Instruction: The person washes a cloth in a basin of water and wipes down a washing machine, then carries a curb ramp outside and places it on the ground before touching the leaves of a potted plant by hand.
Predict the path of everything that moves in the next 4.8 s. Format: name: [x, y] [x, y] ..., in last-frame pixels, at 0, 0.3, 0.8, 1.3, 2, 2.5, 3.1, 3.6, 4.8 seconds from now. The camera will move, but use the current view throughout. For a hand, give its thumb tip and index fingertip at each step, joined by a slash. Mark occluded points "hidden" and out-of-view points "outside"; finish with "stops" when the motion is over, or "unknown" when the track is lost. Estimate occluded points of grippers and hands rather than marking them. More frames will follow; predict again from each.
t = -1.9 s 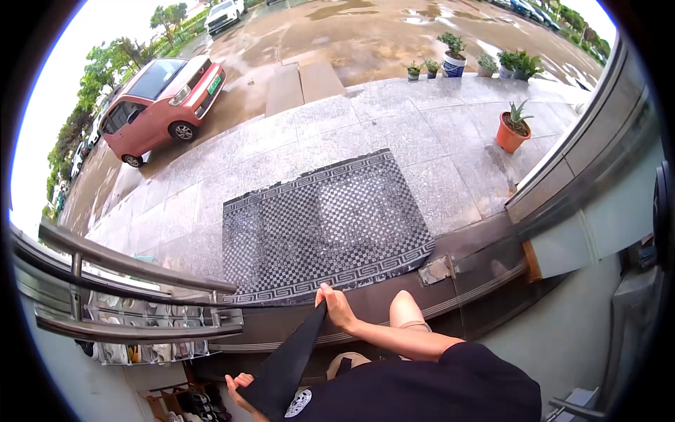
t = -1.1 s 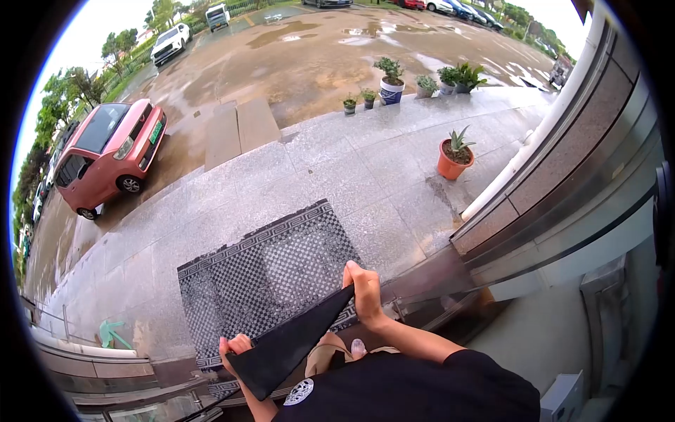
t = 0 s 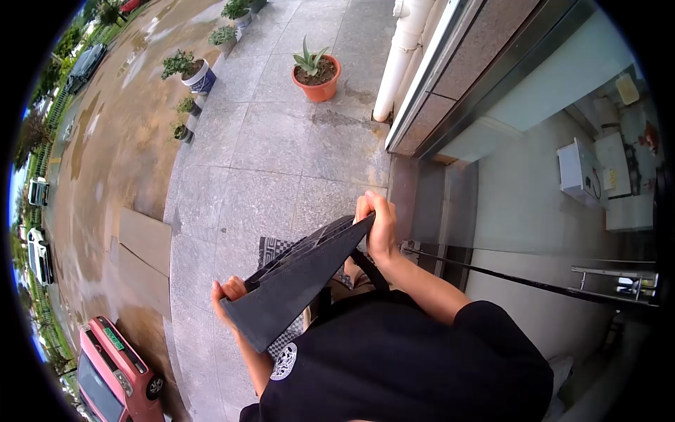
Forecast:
black rubber curb ramp: [295, 279] [300, 199] [359, 116] [397, 105] [404, 103] [326, 97] [277, 56] [253, 34] [212, 74]
left hand: [213, 283]/[233, 304] [228, 194]/[240, 219] [301, 113]/[309, 135] [352, 112]/[366, 129] [381, 116]/[376, 126] [294, 103]/[298, 112] [246, 68]/[243, 77] [220, 52]/[221, 58] [188, 83]/[196, 85]
right hand: [373, 194]/[369, 223] [394, 142]/[384, 166] [436, 85]/[427, 102] [448, 71]/[444, 86] [441, 65]/[437, 79] [372, 46]/[369, 60] [329, 25]/[325, 35] [287, 7]/[286, 16] [230, 32]/[233, 39]

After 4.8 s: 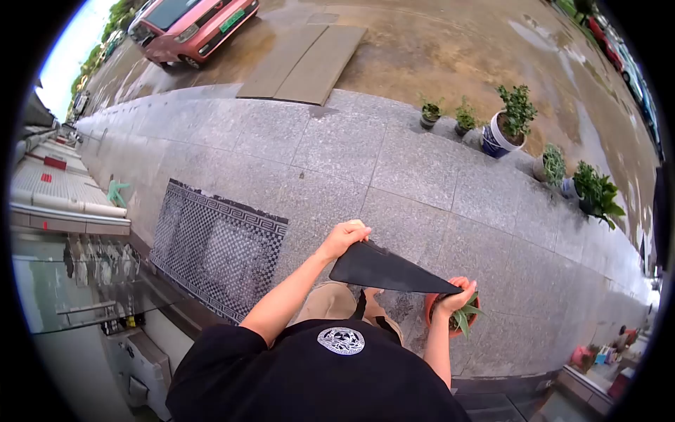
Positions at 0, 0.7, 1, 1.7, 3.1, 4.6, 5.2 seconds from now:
black rubber curb ramp: [382, 270] [417, 262] [369, 251] [337, 244] [286, 218] [584, 249] [604, 271]
left hand: [370, 231]/[366, 243] [354, 259]/[343, 272] [274, 272]/[272, 270] [231, 256]/[237, 255] [201, 197]/[216, 211] [643, 236]/[638, 242] [649, 281]/[645, 284]
right hand: [477, 284]/[459, 290] [482, 273]/[466, 281] [383, 262]/[374, 275] [278, 225]/[285, 243] [388, 256]/[371, 276] [632, 309]/[627, 306] [629, 332]/[627, 329]

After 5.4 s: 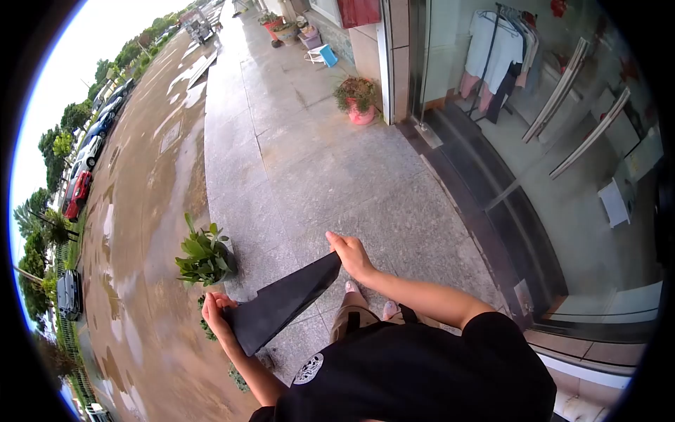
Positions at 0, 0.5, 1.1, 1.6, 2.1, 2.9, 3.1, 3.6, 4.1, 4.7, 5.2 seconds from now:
black rubber curb ramp: [280, 303] [284, 205] [324, 146] [343, 141] [361, 152] [356, 161] stops
left hand: [205, 292]/[223, 296] [255, 149]/[260, 158] [334, 91]/[334, 98] [364, 99]/[362, 103] [382, 116]/[381, 119] [373, 123]/[376, 124] [359, 129]/[360, 130] [326, 159]/[328, 162] [292, 150]/[295, 152] [302, 143]/[304, 145] [298, 146]/[300, 148]
right hand: [332, 235]/[338, 256] [335, 155]/[330, 169] [373, 128]/[365, 138] [386, 128]/[382, 137] [402, 137]/[401, 147] [395, 147]/[397, 151] [395, 165]/[396, 168] [412, 234]/[409, 237] [394, 222]/[393, 226] [352, 279]/[351, 282] [385, 234]/[381, 236]

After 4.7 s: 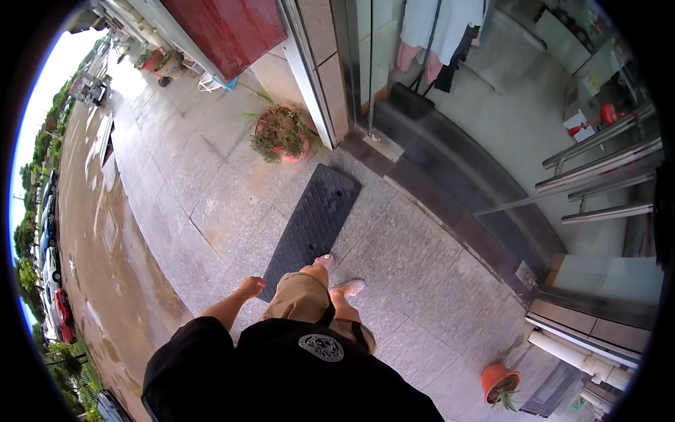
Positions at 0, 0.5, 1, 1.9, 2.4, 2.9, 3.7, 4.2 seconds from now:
left hand: [261, 288]/[264, 286] [259, 293]/[262, 292] [297, 230]/[288, 234] [393, 298]/[390, 284] [460, 297]/[456, 289] [527, 355]/[523, 349] [509, 392]/[508, 389] [520, 418]/[519, 415]
right hand: [380, 372]/[379, 372] [400, 343]/[397, 344] [388, 346]/[391, 347] [408, 392]/[397, 383] [418, 397]/[404, 386] [438, 415]/[430, 407] outside outside

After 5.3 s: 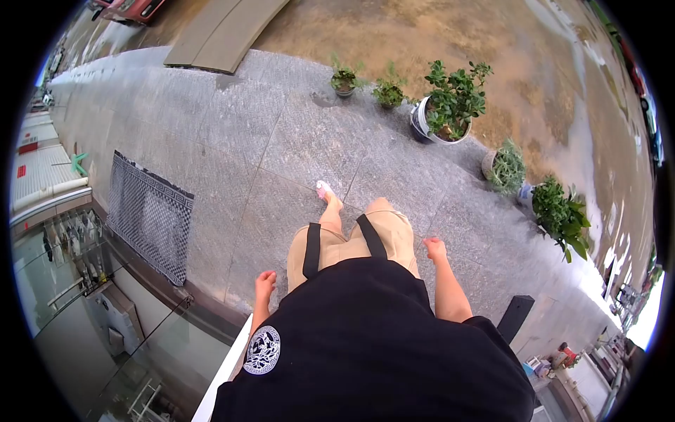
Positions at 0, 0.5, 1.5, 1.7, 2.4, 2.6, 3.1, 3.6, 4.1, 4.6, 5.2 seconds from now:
left hand: [274, 274]/[275, 273] [239, 202]/[241, 201] [240, 69]/[240, 72] [257, 50]/[257, 53] [328, 74]/[328, 75] [334, 71]/[334, 72] [339, 68]/[339, 70] [335, 67]/[336, 69] [333, 71]/[335, 73] stops
right hand: [425, 238]/[428, 238] [404, 191]/[406, 193] [357, 130]/[358, 138] [325, 119]/[329, 126] [345, 98]/[346, 101] [351, 96]/[351, 98] [355, 92]/[357, 93] [362, 91]/[362, 91] stops

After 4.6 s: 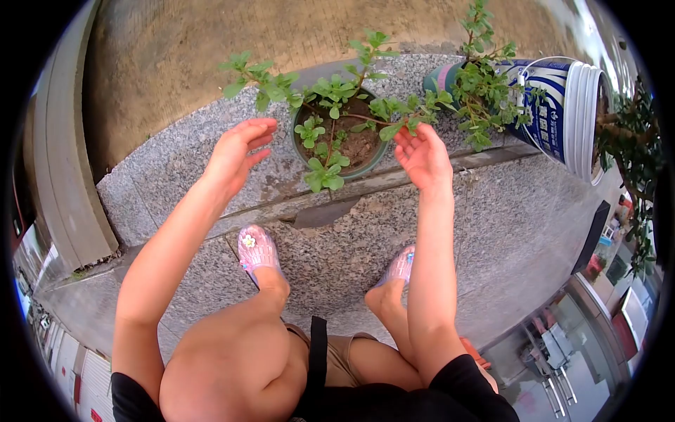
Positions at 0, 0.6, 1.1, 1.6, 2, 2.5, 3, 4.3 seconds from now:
left hand: [262, 125]/[272, 122] [256, 127]/[266, 124] [258, 131]/[268, 128] [260, 134]/[271, 131] [268, 137]/[276, 134] [273, 137]/[281, 135] [276, 134]/[281, 127] [273, 125]/[278, 96]
right hand: [420, 123]/[409, 122] [410, 117]/[410, 121] [410, 123]/[407, 128] [412, 127]/[406, 130] [411, 121]/[407, 124] [408, 118]/[404, 124] [414, 123]/[406, 118] [390, 138]/[394, 115]

